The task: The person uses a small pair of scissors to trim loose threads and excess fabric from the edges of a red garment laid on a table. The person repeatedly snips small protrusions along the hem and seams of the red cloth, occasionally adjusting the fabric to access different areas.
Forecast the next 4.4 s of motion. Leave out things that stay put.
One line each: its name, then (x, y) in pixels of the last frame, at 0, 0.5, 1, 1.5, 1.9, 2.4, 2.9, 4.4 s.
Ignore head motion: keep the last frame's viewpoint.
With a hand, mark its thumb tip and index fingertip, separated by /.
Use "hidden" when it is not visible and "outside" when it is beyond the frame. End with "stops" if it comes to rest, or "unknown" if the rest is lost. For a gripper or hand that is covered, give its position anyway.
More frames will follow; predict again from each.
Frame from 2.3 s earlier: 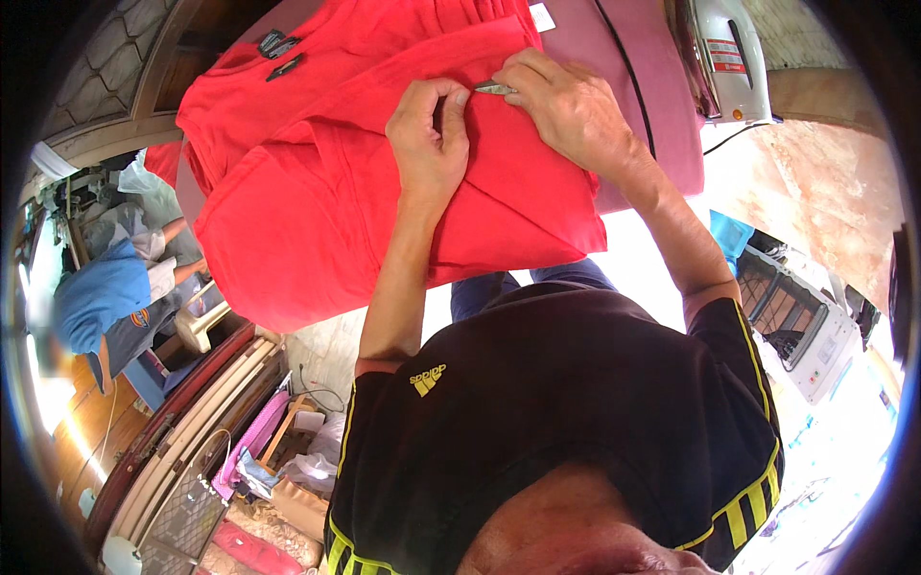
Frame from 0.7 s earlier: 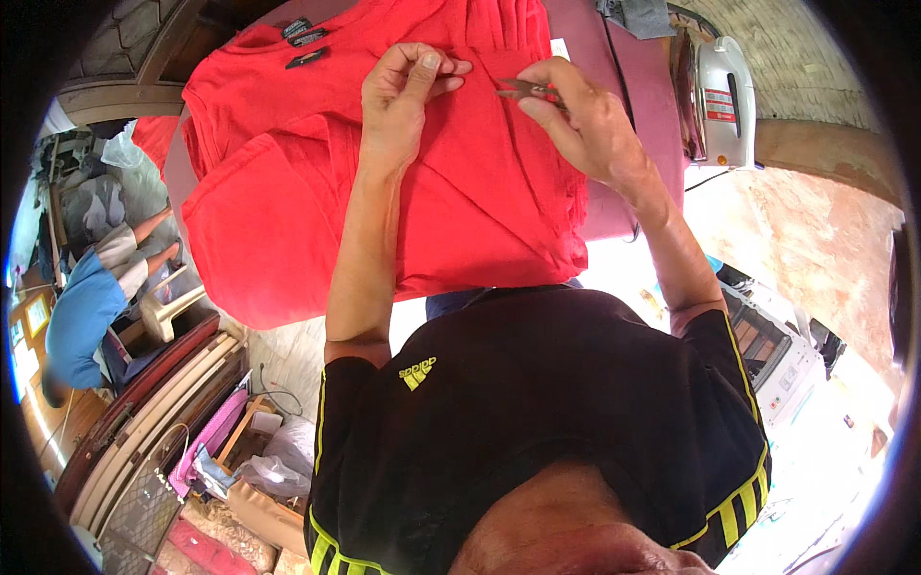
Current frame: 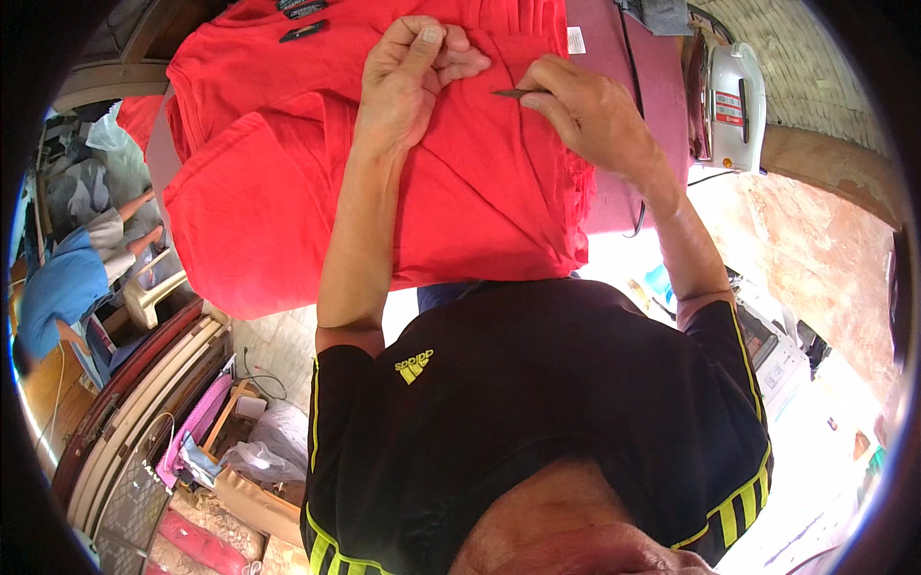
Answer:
small metal thread snips: (520, 93) (564, 55) (539, 1) (376, 103) (423, 90) (441, 90) (439, 97) (498, 227)
red T-shirt: (386, 181) (382, 177) (383, 176) (356, 205) (347, 216) (358, 207) (361, 211) (388, 196)
left hand: (426, 32)/(441, 35) (331, 243)/(322, 229) (449, 46)/(448, 33) (314, 210)/(318, 196) (331, 215)/(315, 208) (378, 159)/(369, 145) (287, 191)/(301, 184) (359, 185)/(347, 167)
right hand: (529, 98)/(531, 83) (523, 53)/(520, 45) (509, 17)/(487, 8) (374, 119)/(347, 122) (386, 114)/(381, 97) (421, 106)/(415, 103) (417, 111)/(398, 100) (491, 227)/(473, 216)

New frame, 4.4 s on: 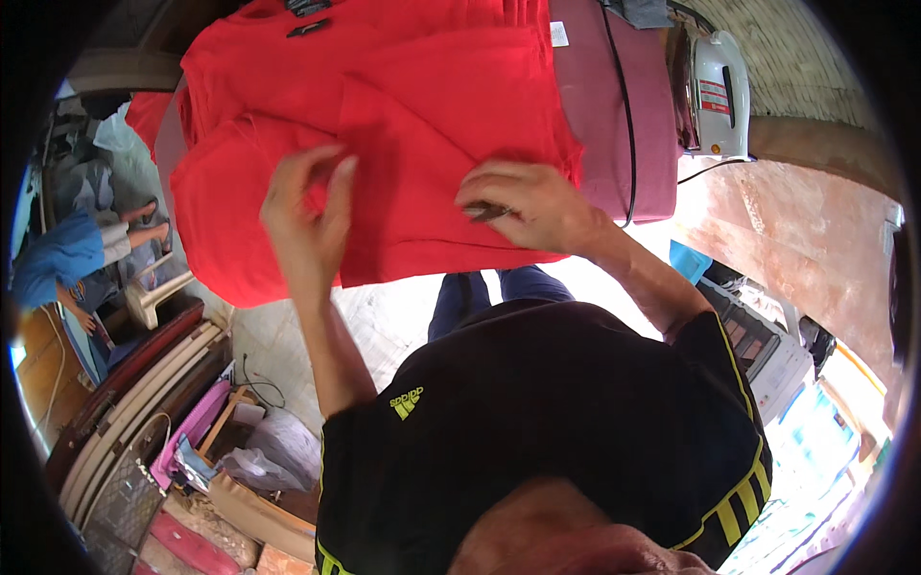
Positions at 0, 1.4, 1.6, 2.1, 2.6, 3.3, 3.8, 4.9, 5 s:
small metal thread snips: (488, 210) (503, 93) (494, 90) (554, 100) (534, 87) (507, 90) (514, 82) (519, 72) (524, 73)
red T-shirt: (381, 184) (396, 178) (395, 178) (397, 169) (401, 174) (394, 178) (394, 176) (384, 177) (386, 175)
left hand: (353, 169)/(341, 151) (457, 72)/(458, 74) (458, 76)/(457, 78) (422, 60)/(424, 57) (453, 253)/(455, 233) (453, 73)/(454, 77) (456, 77)/(456, 78) (488, 94)/(482, 80) (484, 91)/(483, 75)
right hand: (481, 211)/(462, 199) (508, 108)/(510, 86) (503, 103)/(506, 83) (544, 109)/(542, 94) (527, 94)/(520, 75) (507, 99)/(512, 83) (511, 90)/(513, 78) (519, 86)/(512, 75) (524, 86)/(518, 77)

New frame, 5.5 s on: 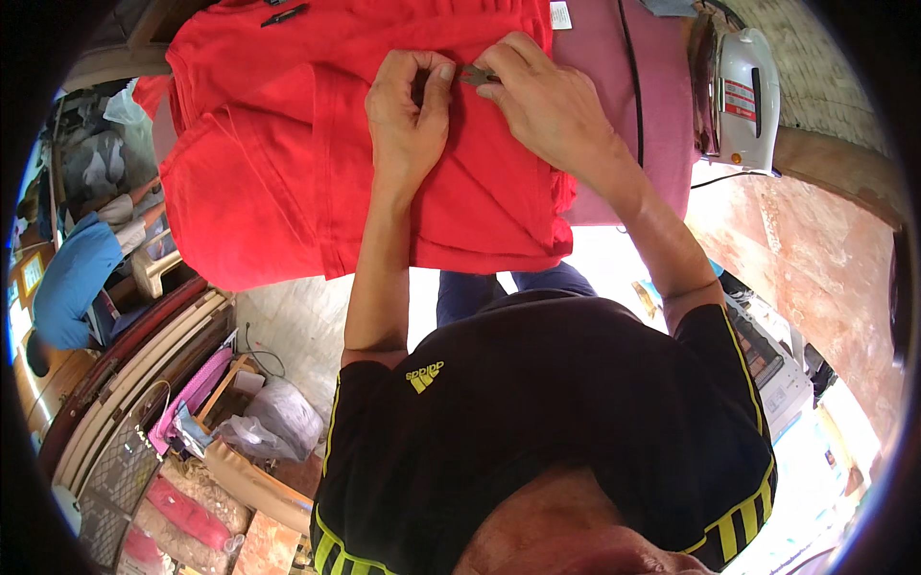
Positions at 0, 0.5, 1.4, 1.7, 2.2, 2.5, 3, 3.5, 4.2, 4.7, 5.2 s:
small metal thread snips: (479, 76) (611, 136) (393, 47) (395, 70) (390, 116) (380, 138) (370, 145) (367, 146) (368, 149) (373, 141) (354, 100)
red T-shirt: (374, 162) (379, 161) (349, 173) (341, 179) stops
left hand: (444, 72)/(444, 72) (389, 276)/(381, 270) (298, 186)/(290, 183) (309, 201)/(281, 200) (338, 167)/(338, 148) (338, 161)/(338, 154) (324, 165)/(326, 157) (335, 174)/(333, 163) (333, 176)/(327, 172) (316, 178)/(313, 173) (323, 194)/(305, 199)
right hand: (483, 89)/(491, 72) (597, 147)/(591, 123) (377, 70)/(359, 67) (378, 94)/(375, 78) (380, 144)/(381, 119) (380, 150)/(376, 134) (378, 149)/(374, 139) (373, 151)/(369, 144) (373, 155)/(368, 144) (386, 140)/(371, 128) (360, 110)/(340, 98)

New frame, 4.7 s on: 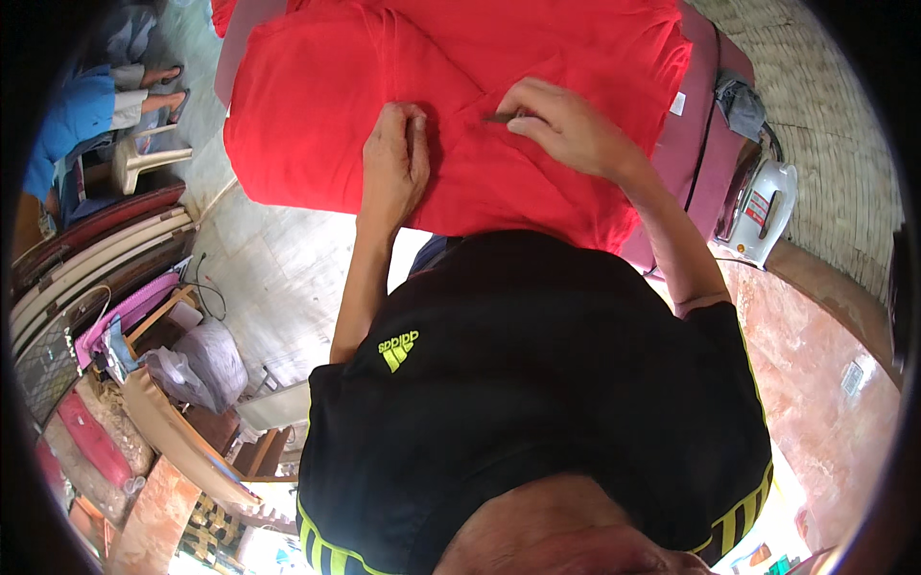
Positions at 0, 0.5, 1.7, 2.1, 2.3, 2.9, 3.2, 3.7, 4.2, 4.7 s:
small metal thread snips: (504, 118) (494, 74) (512, 103) (482, 122) (467, 125) (476, 128) (459, 132) (459, 139) (458, 141) (485, 94)
red T-shirt: (432, 129) (437, 131) (423, 136) (419, 136) (416, 137) (416, 135) (417, 137) (418, 137) (415, 138) (418, 131)
left hand: (427, 121)/(426, 116) (430, 140)/(411, 136) (462, 137)/(463, 115) (430, 128)/(428, 125) (435, 127)/(433, 124) (436, 140)/(437, 131) (434, 136)/(433, 132) (434, 140)/(435, 135) (430, 142)/(430, 137) (453, 127)/(456, 111)
right hand: (517, 123)/(507, 106) (494, 85)/(482, 65) (491, 119)/(489, 100) (484, 133)/(484, 116) (474, 131)/(476, 119) (480, 133)/(478, 123) (465, 139)/(468, 125) (465, 140)/(466, 130) (467, 140)/(466, 131) (490, 100)/(483, 94)

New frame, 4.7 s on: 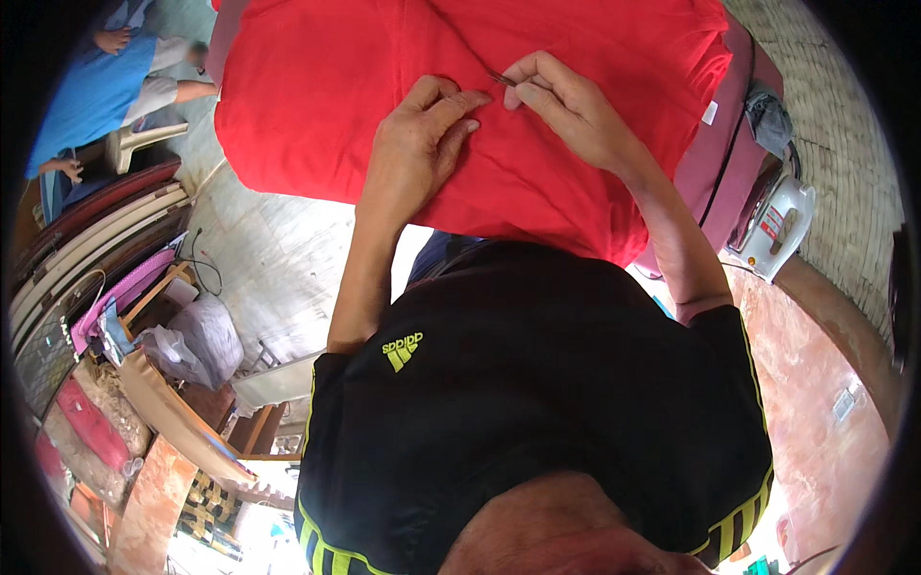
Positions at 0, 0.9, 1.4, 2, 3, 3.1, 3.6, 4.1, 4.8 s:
small metal thread snips: (511, 83) (525, 91) (534, 79) (534, 79) (526, 105) (521, 111) (507, 85) (509, 81) (507, 123)
red T-shirt: (435, 119) (383, 106) (390, 90) (386, 92) (433, 122) (433, 121) (443, 126) (390, 103) (445, 122)
left hand: (474, 118)/(478, 100) (477, 135)/(482, 113) (488, 132)/(495, 109) (473, 125)/(477, 100) (463, 133)/(470, 121) (459, 129)/(463, 121) (494, 153)/(472, 127) (469, 132)/(467, 128) (460, 133)/(458, 130)
right hand: (516, 91)/(508, 82) (527, 97)/(520, 88) (537, 83)/(528, 78) (536, 79)/(527, 72) (521, 111)/(508, 94) (516, 121)/(503, 102) (511, 91)/(504, 77) (510, 86)/(503, 75) (513, 133)/(507, 116)

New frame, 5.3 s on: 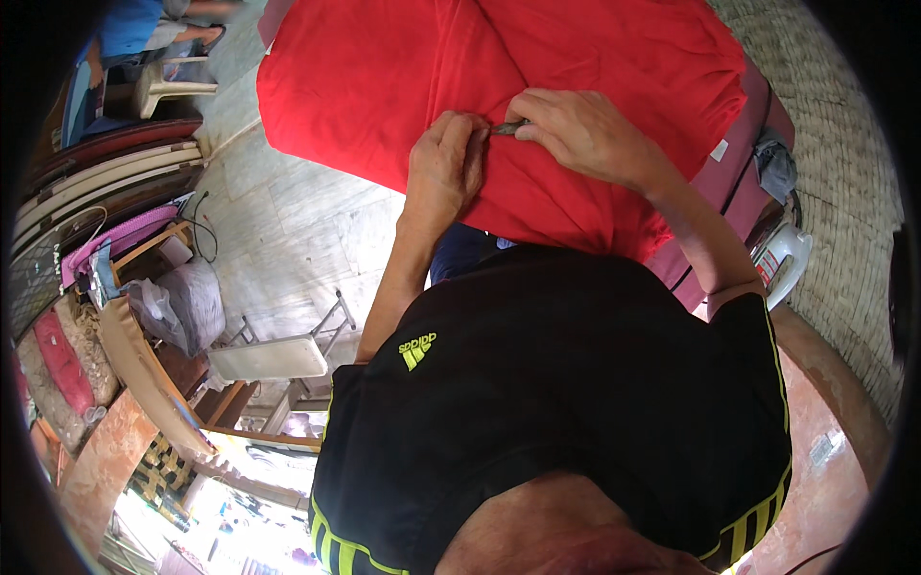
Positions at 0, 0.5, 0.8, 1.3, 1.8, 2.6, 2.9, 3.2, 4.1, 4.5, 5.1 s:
small metal thread snips: (509, 128) (528, 114) (530, 114) (522, 132) (536, 111) (514, 126) (515, 126) (511, 127) (551, 83) (558, 75) (573, 86)
left hand: (481, 131)/(482, 127) (483, 144)/(479, 124) (478, 140)/(472, 128) (478, 128)/(484, 120) (496, 137)/(491, 127) (497, 140)/(493, 129) (495, 138)/(493, 128) (494, 139)/(493, 129) (476, 149)/(470, 110) (497, 148)/(497, 127) (474, 170)/(457, 136)
right hand: (519, 134)/(524, 122) (522, 127)/(516, 106) (519, 133)/(510, 105) (511, 136)/(506, 122) (525, 121)/(523, 108) (521, 133)/(517, 121) (522, 134)/(517, 121) (518, 133)/(512, 120) (557, 93)/(550, 77) (553, 82)/(546, 65) (566, 98)/(557, 84)

